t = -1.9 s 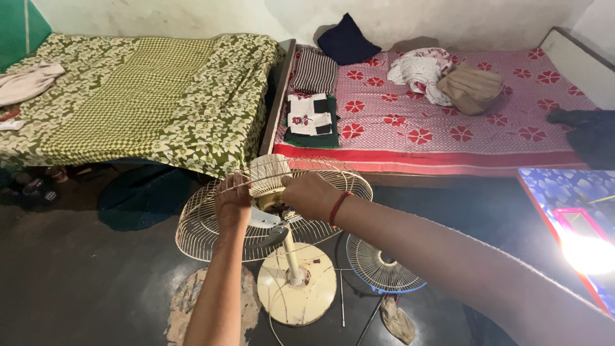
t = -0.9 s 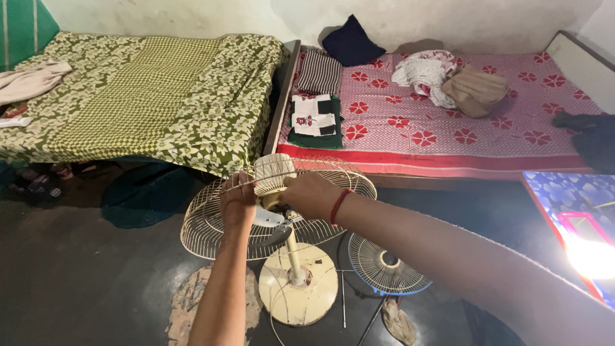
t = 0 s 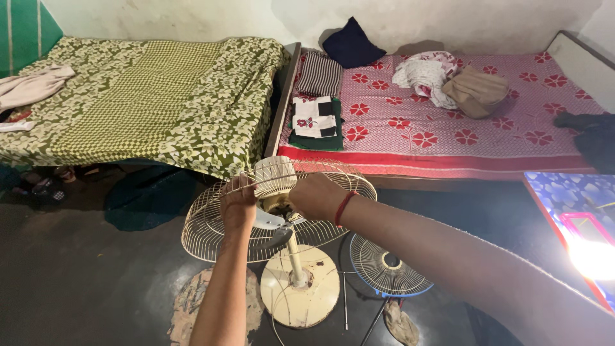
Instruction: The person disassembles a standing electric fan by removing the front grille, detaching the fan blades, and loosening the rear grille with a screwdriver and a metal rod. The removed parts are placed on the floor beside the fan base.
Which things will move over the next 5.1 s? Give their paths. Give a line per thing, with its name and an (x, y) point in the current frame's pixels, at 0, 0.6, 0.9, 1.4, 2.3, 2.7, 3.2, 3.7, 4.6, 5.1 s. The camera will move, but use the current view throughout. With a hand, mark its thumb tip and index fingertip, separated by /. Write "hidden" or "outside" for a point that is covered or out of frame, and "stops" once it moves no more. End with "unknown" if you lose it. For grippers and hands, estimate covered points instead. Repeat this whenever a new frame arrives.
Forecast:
blue-handled screwdriver: hidden hidden hidden hidden (290, 198) (309, 198) (314, 200) (318, 208) (295, 208) (294, 211)
three-wing metal fan blade: (282, 228) (282, 228) (281, 228) (281, 226) (284, 227) (284, 226) (283, 228) (286, 223) (295, 222) (291, 224)
left hand: (251, 184)/(243, 175) (248, 183)/(246, 184) (246, 179)/(246, 182) (249, 185)/(243, 176) (254, 184)/(250, 175) (246, 185)/(247, 180) (256, 189)/(260, 198) (254, 180)/(250, 168) (259, 184)/(252, 184) (255, 186)/(254, 187)
right hand: (299, 207)/(307, 205) (301, 210)/(305, 205) (302, 206)/(309, 206) (297, 217)/(308, 207) (311, 208)/(309, 204) (332, 196)/(324, 188) (345, 205)/(332, 191) (314, 218)/(324, 215) (298, 215)/(302, 216) (298, 219)/(304, 218)

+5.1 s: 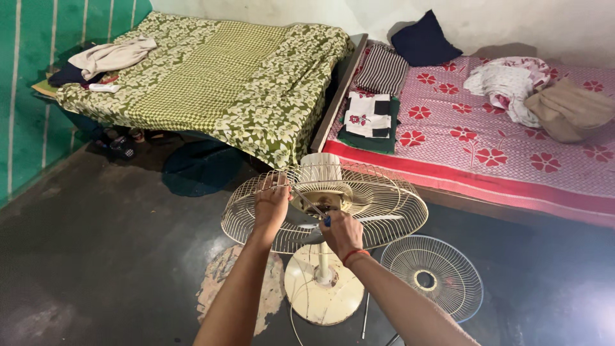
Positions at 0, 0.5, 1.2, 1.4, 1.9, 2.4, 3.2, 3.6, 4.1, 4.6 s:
blue-handled screwdriver: (320, 213) (323, 212) (324, 212) (322, 215) (319, 214) (319, 212) (350, 214) (389, 219) (436, 216) (434, 231)
three-wing metal fan blade: (315, 226) (314, 226) (315, 225) (316, 227) (315, 226) (316, 223) (316, 234) (325, 244) stops
left hand: (285, 181)/(285, 182) (282, 179)/(277, 179) (286, 179)/(286, 184) (292, 181)/(292, 182) (286, 178)/(288, 187) (290, 185)/(293, 188) (282, 181)/(258, 181) (323, 206)/(309, 205) (418, 221)/(418, 229) (414, 226)/(420, 234)
right hand: (322, 223)/(329, 223) (323, 221)/(326, 221) (320, 221)/(324, 216) (329, 222)/(324, 216) (328, 225)/(327, 222) (329, 224)/(325, 212) (361, 225)/(347, 208) (389, 221)/(383, 209) (425, 231)/(425, 219) (424, 240)/(423, 230)

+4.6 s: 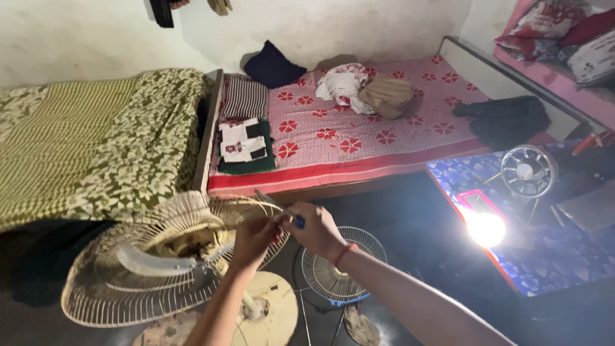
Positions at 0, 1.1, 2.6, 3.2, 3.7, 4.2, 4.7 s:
blue-handled screwdriver: (288, 214) (350, 254) (381, 252) (296, 215) (216, 211) (194, 180) (180, 161)
three-wing metal fan blade: (200, 266) (200, 266) (200, 266) (200, 266) (200, 266) (189, 235) (183, 218)
left hand: (278, 218)/(286, 223) (343, 265)/(340, 254) (338, 271)/(338, 260) (265, 253)/(262, 240) (140, 218)/(134, 217) (189, 181)/(186, 172) (184, 176)/(188, 170)
right hand: (283, 225)/(281, 217) (350, 259)/(353, 258) (383, 260)/(382, 257) (295, 222)/(297, 219) (212, 217)/(213, 211) (192, 189)/(187, 177) (189, 175)/(194, 166)

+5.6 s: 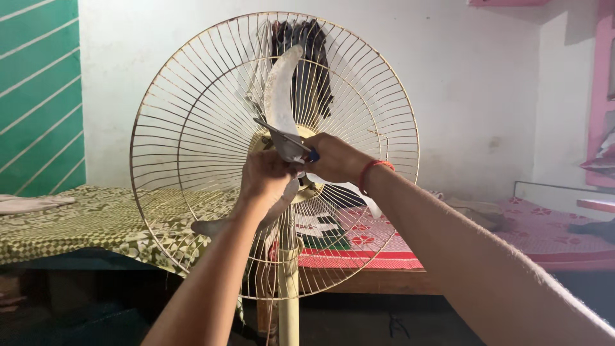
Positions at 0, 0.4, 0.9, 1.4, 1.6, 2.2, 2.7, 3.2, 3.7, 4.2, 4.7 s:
blue-handled screwdriver: (301, 147) (291, 148) (299, 142) (333, 182) (357, 202) (426, 265) outside outside outside outside outside
three-wing metal fan blade: (298, 169) (292, 170) (297, 167) (338, 206) (365, 227) (448, 297) outside outside outside outside outside
left hand: (296, 167)/(297, 162) (293, 168)/(292, 164) (296, 172)/(297, 163) (338, 212)/(337, 206) (361, 231)/(361, 229) (424, 302)/(420, 287) outside outside outside outside outside
right hand: (297, 171)/(302, 162) (295, 171)/(299, 162) (301, 170)/(303, 161) (349, 208)/(343, 195) (374, 227)/(370, 220) (448, 293)/(431, 279) outside outside outside outside outside

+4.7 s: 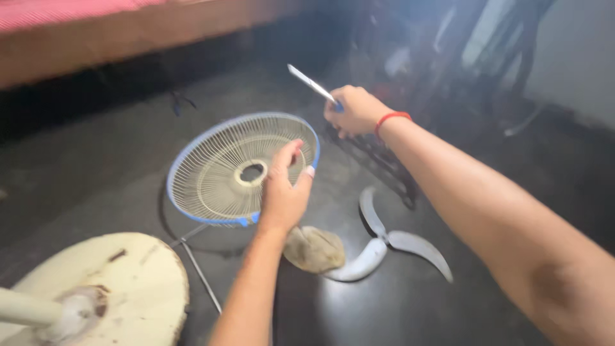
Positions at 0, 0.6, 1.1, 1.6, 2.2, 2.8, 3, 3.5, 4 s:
blue-handled screwdriver: (325, 94) hidden hidden outside outside outside outside outside outside
left hand: (311, 170)/(301, 140) outside unknown
right hand: (330, 115)/(333, 118) outside unknown

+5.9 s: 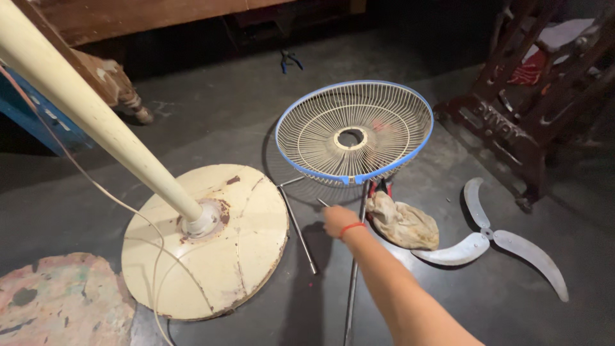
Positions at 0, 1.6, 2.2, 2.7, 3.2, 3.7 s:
blue-handled screwdriver: (327, 206) (336, 259) (336, 259) (336, 259) hidden hidden
metal T-handle socket wrench: (295, 223) (304, 232) (303, 213) (207, 118) hidden hidden
right hand: (326, 226)/(328, 219) (300, 187)/(295, 185) (307, 153)/(310, 161) outside unknown

